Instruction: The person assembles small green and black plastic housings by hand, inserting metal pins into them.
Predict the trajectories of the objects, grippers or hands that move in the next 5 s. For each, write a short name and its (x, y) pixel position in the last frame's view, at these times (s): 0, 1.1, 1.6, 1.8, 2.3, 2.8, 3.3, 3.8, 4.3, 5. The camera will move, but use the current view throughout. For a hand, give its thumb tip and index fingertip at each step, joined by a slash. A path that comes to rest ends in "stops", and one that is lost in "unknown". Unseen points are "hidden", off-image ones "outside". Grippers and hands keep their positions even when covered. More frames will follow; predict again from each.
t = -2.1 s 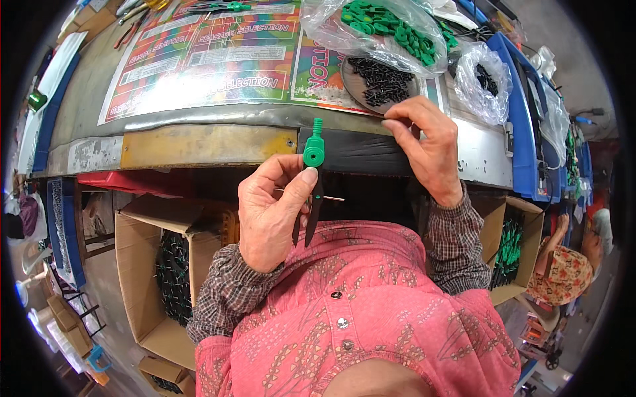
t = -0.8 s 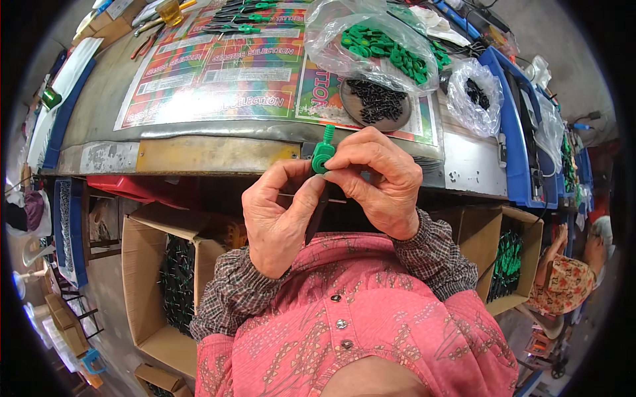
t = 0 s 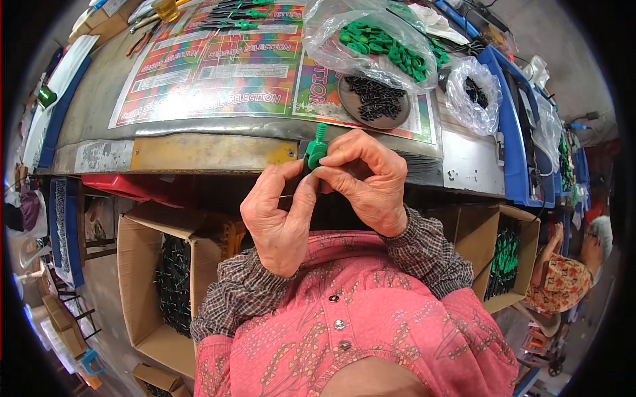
black compass with green head: (314, 164) (318, 172) (314, 174) (316, 174) (297, 170) (220, 82) (221, 39) (228, 38) (226, 37) (232, 30)
left hand: (312, 179)/(306, 165) (314, 185)/(309, 174) (311, 185)/(306, 176) (312, 186)/(309, 176) (296, 179)/(295, 170) (216, 93)/(215, 92) (212, 43)/(213, 40) (219, 49)/(222, 37) (219, 48)/(224, 33) (218, 36)/(229, 27)
right hand: (318, 174)/(327, 162) (320, 176)/(314, 156) (312, 179)/(312, 161) (314, 178)/(314, 161) (322, 165)/(317, 141) (341, 161)/(337, 153) (342, 165)/(341, 155) (344, 167)/(341, 156) (347, 163)/(342, 156) (347, 161)/(343, 155)

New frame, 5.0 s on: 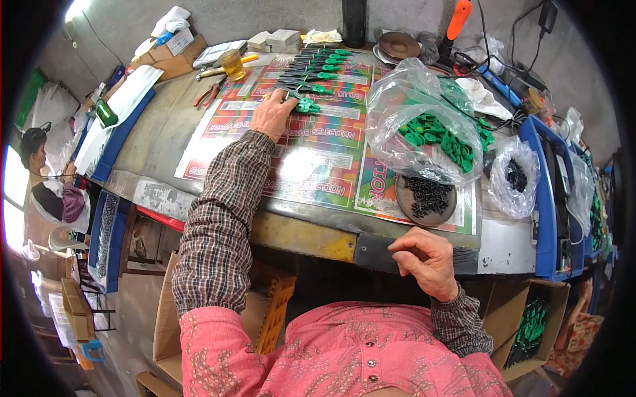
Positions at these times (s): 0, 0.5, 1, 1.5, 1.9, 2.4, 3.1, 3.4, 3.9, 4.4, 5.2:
black compass legs with metal cross pin: hidden hidden hidden hidden hidden hidden (201, 286) (260, 279) (350, 277) (358, 282) (359, 283)
left hand: (285, 109)/(295, 100) (257, 164)/(263, 153) (189, 304)/(188, 299) (199, 320)/(194, 316) (198, 313)/(196, 309) (196, 314)/(196, 313) (195, 289)/(195, 283) (251, 279)/(253, 270) (338, 275)/(341, 264) (354, 271)/(359, 260) (352, 271)/(363, 259)
right hand: (397, 255)/(394, 249) (407, 249)/(399, 245) (413, 232)/(408, 225) (406, 222)/(404, 214) (404, 223)/(403, 217) (403, 224)/(401, 219) (395, 239)/(391, 237) (362, 275)/(360, 267) (349, 290)/(351, 269) (357, 292)/(358, 275) (361, 289)/(362, 276)

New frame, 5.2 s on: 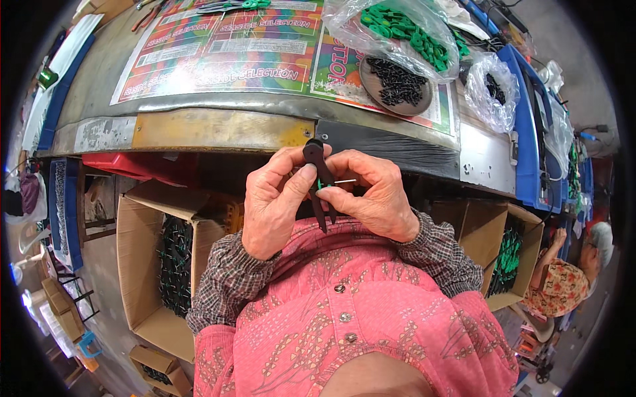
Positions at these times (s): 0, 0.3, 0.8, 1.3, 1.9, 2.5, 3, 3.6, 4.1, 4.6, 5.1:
black compass legs with metal cross pin: (320, 184) (319, 192) (351, 188) (353, 183) (353, 188) (356, 203) (354, 207) (361, 211) (358, 217) (351, 195) (353, 193)
small black disc with stem: hidden hidden hidden hidden (498, 84) (389, 175) (368, 177) (364, 181) (363, 183) (359, 166) (359, 162)
left hand: (310, 167)/(323, 152) (314, 171)/(326, 160) (354, 168)/(358, 160) (356, 166)/(358, 158) (358, 168)/(360, 160) (359, 185)/(360, 175) (357, 192)/(361, 181) (361, 193)/(358, 189) (361, 192)/(358, 195) (352, 175)/(354, 178) (349, 175)/(355, 170)
right hand: (323, 193)/(323, 175) (331, 197)/(334, 179) (464, 124)/(464, 118) (486, 85)/(486, 77) (500, 86)/(501, 84) (406, 170)/(402, 159) (378, 176)/(375, 159) (376, 180)/(375, 165) (374, 183)/(372, 168) (355, 212)/(363, 189) (360, 191)/(360, 180)

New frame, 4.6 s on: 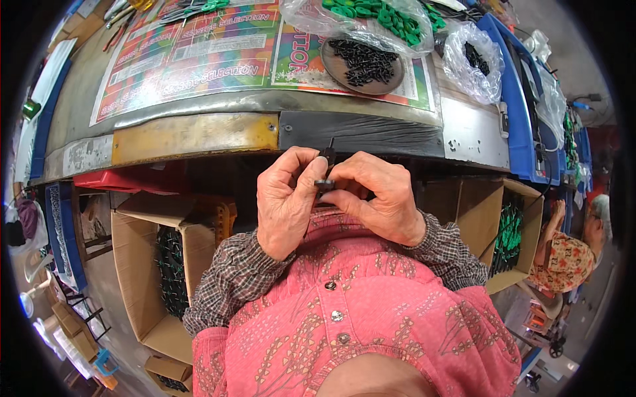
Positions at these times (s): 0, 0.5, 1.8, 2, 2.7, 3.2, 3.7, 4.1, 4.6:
left hand: (322, 163)/(325, 166) (316, 164)/(325, 158) (315, 167)/(321, 159) (320, 169)/(322, 160) (326, 175)/(327, 171) (327, 178)/(326, 174) (314, 167)/(312, 162) (313, 171)/(309, 165) (320, 174)/(319, 168)
right hand: (329, 202)/(334, 177) (332, 180)/(331, 168) (330, 178)/(326, 174) (330, 180)/(327, 175) (337, 160)/(330, 151) (335, 162)/(331, 155) (422, 30)/(420, 29) (410, 41)/(418, 39) (410, 39)/(412, 31)

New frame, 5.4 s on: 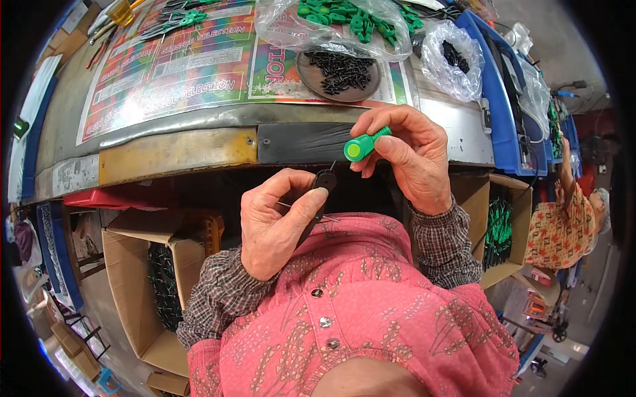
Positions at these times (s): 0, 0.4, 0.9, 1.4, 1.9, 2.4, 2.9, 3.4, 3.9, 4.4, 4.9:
black compass legs with metal cross pin: (315, 210) (318, 209) (315, 209) (314, 204) (309, 203) (311, 223) (304, 224) (298, 211) (290, 206) (286, 203) (289, 189)
green plastic compass head: (364, 146) (356, 160) (343, 170) (342, 173) (330, 185) (325, 183) (318, 181) (310, 168) (299, 164) (291, 157) (293, 136)
left hand: (320, 196)/(322, 189) (323, 199)/(322, 193) (322, 204)/(319, 196) (322, 203)/(319, 194) (317, 201)/(313, 190) (318, 201)/(316, 202) (313, 197)/(314, 196) (305, 190)/(304, 185) (295, 185)/(293, 180) (289, 177)/(287, 173) (291, 160)/(290, 153)
right hand: (379, 139)/(369, 129) (363, 150)/(366, 142) (352, 153)/(342, 149) (348, 155)/(340, 155) (335, 174)/(328, 168) (325, 165)/(322, 166) (320, 167)/(317, 167) (352, 124)/(354, 106) (364, 106)/(370, 86) (365, 103)/(366, 95) (324, 159)/(329, 145)

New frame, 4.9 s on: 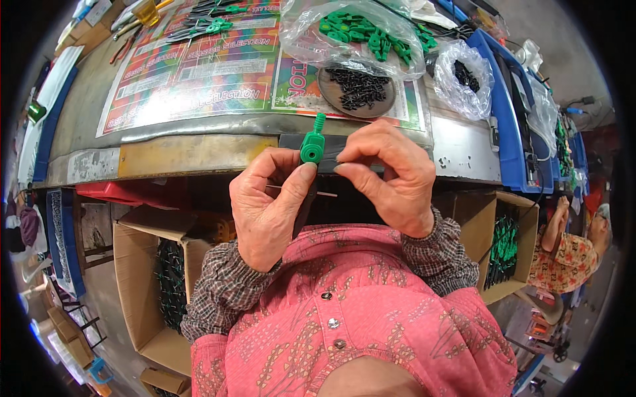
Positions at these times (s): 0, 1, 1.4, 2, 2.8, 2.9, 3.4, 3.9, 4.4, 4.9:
black compass legs with metal cross pin: (307, 195) (308, 183) (311, 182) (257, 119) (194, 44) (191, 45) hidden hidden hidden hidden
green plastic compass head: (313, 146) (318, 151) (324, 155) (279, 101) (207, 41) (205, 42) hidden hidden hidden hidden
left hand: (310, 168)/(309, 161) (312, 177)/(306, 166) (317, 178)/(311, 168) (261, 126)/(257, 102) (193, 50)/(198, 34) (190, 50)/(198, 34) (154, 127)/(156, 112) (139, 269)/(138, 267) (165, 249)/(160, 245) (170, 231)/(169, 228)
right hand: (340, 168)/(346, 156) (320, 172)/(328, 160) (324, 169)/(321, 154) (317, 146)/(317, 131) (314, 156)/(313, 141) (314, 157)/(313, 142) (334, 140)/(327, 130) (327, 128)/(324, 119) (334, 124)/(332, 115) (335, 126)/(332, 118)

